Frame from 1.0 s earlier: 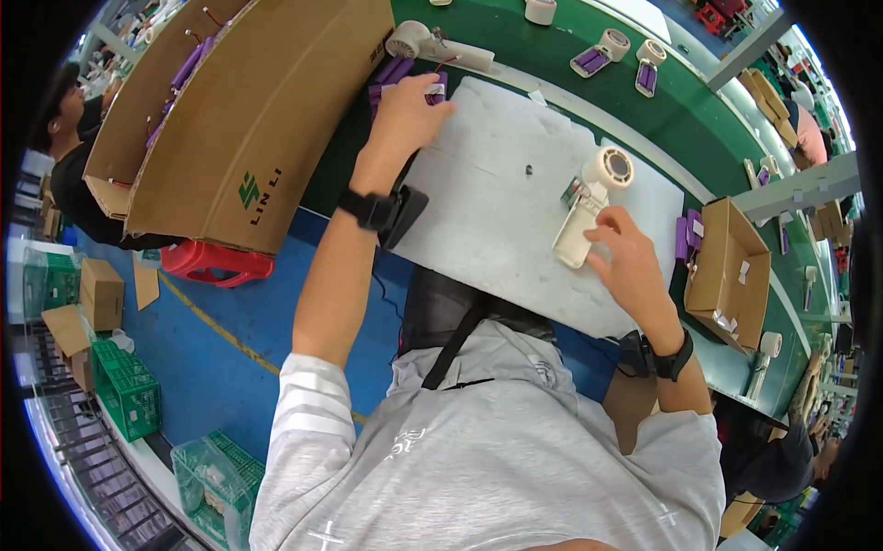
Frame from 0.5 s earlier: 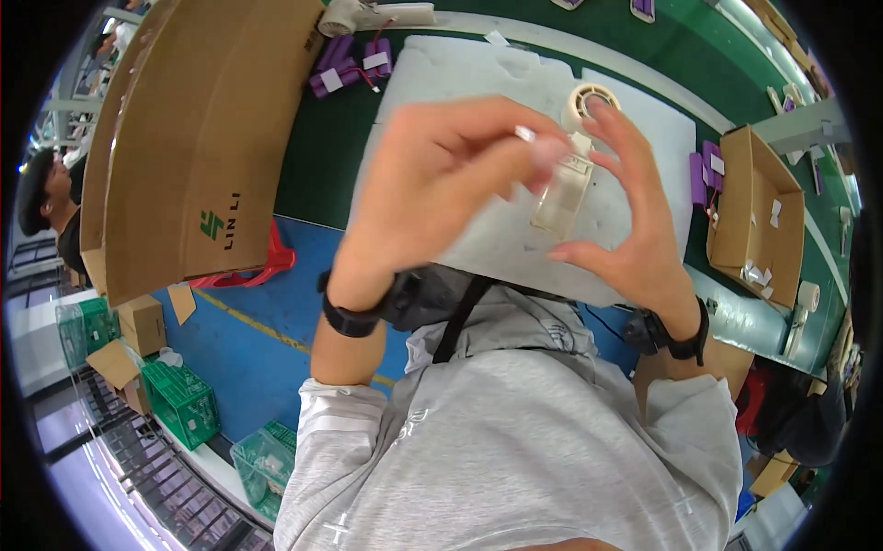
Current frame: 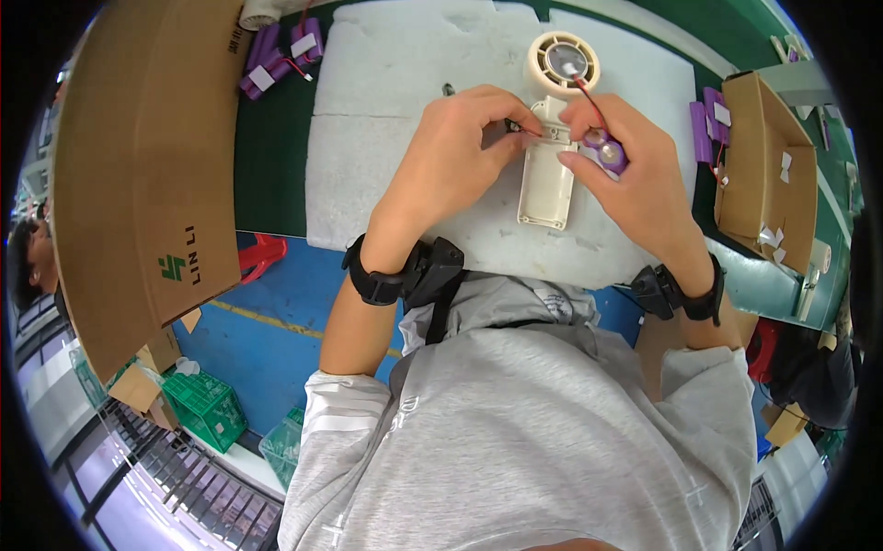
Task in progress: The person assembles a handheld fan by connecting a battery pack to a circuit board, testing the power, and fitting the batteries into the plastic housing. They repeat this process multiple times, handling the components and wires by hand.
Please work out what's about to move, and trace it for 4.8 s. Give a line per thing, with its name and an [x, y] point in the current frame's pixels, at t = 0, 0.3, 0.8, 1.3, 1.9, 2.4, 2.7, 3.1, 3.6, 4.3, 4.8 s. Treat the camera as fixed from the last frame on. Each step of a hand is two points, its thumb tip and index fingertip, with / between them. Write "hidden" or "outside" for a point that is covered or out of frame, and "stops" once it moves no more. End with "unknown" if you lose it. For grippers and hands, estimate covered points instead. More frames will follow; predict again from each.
purple battery pack with red and black lead: [606, 150] [593, 174] [588, 194] [591, 189] [609, 177] [618, 184] [613, 188] [617, 183] [616, 182] [607, 189] [602, 177]
small green circuit board: [513, 127] [526, 158] [528, 159] [533, 157] [521, 165] [519, 163] [521, 165] [528, 157] [531, 151] [543, 154] [557, 154]
left hand: [522, 147]/[538, 128] [527, 175]/[539, 152] [506, 170]/[533, 157] [527, 177]/[543, 159] [532, 183]/[533, 167] [542, 177]/[531, 160] [533, 185]/[530, 158] [533, 186]/[536, 140] [533, 181]/[530, 131] [513, 178]/[540, 130] [519, 175]/[537, 145]
right hand: [575, 162]/[584, 145] [561, 165]/[569, 152] [558, 176]/[563, 167] [558, 174]/[564, 164] [567, 173]/[574, 148] [573, 171]/[563, 152] [569, 170]/[562, 155] [568, 176]/[565, 163] [569, 174]/[568, 164] [556, 176]/[558, 154] [563, 170]/[560, 131]

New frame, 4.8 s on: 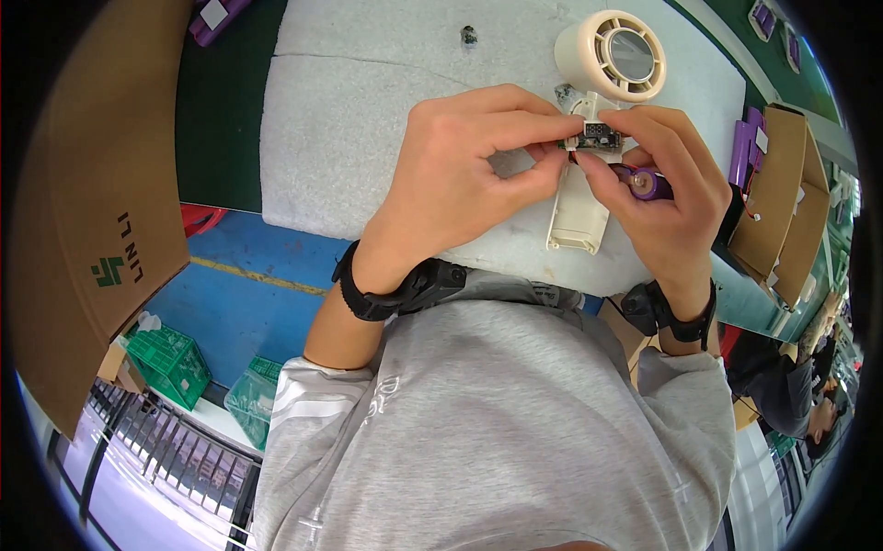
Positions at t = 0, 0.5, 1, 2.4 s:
left hand: [543, 155]/[575, 125] [545, 155]/[576, 127] [564, 159]/[594, 112] [573, 151]/[608, 112]
right hand: [594, 157]/[609, 115] [594, 150]/[609, 113] [611, 151]/[627, 129] [605, 149]/[620, 131]

